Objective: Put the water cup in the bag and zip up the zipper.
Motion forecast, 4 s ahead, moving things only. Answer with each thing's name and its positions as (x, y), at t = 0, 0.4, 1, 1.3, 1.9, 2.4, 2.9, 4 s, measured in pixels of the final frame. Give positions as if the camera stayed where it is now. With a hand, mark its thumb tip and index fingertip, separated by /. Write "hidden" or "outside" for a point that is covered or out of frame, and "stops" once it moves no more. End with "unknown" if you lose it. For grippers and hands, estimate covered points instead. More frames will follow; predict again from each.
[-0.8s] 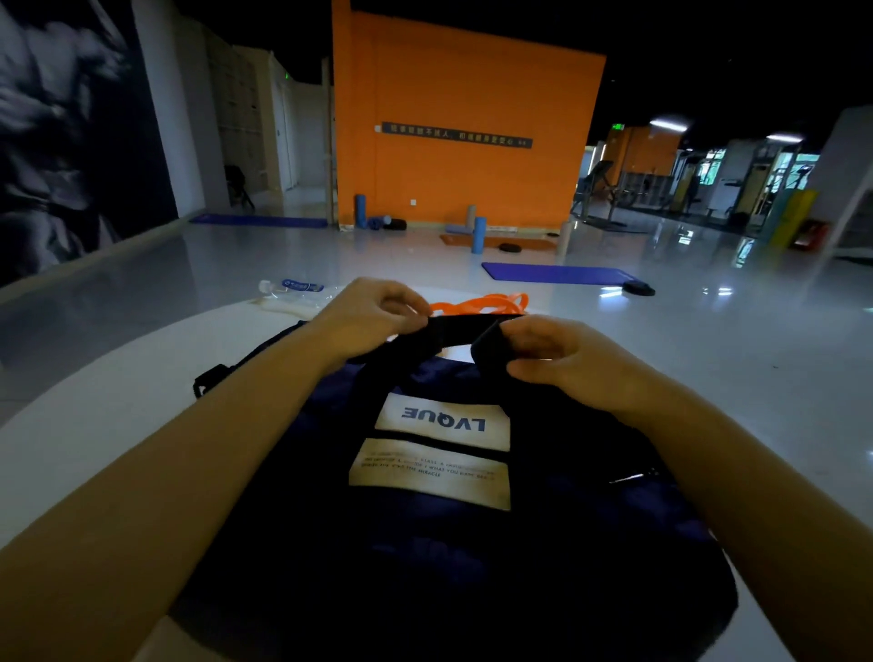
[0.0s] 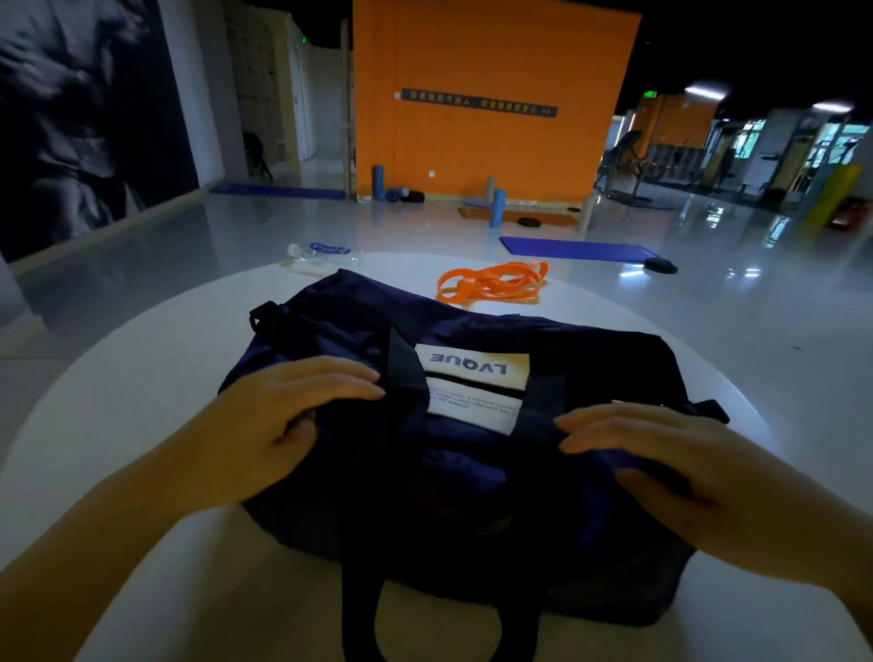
left hand: (317, 420)/(390, 390) (345, 414)/(395, 401) (395, 336)/(430, 355) (385, 300)/(404, 318) (422, 292)/(392, 264) (518, 542)/(550, 469) (379, 322)/(396, 297) (504, 470)/(523, 446)
right hand: outside (558, 524)/(520, 493) (561, 449)/(543, 420) (564, 358)/(548, 357) (540, 361)/(547, 308) (533, 390)/(528, 357) (524, 403)/(508, 378) (541, 413)/(531, 401)

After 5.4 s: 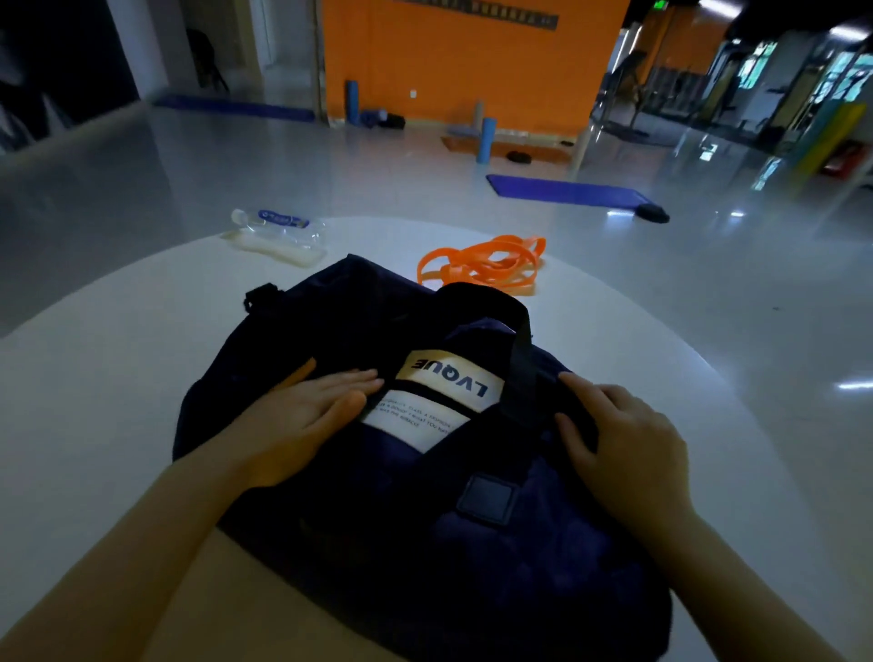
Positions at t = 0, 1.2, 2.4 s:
navy duffel bag with white label: (430, 450) (438, 495) (189, 307)
left hand: (355, 393)/(389, 376) (397, 273)/(393, 288) (38, 407)/(14, 405)
right hand: (563, 418)/(565, 382) (626, 574)/(642, 566) (202, 386)/(280, 336)

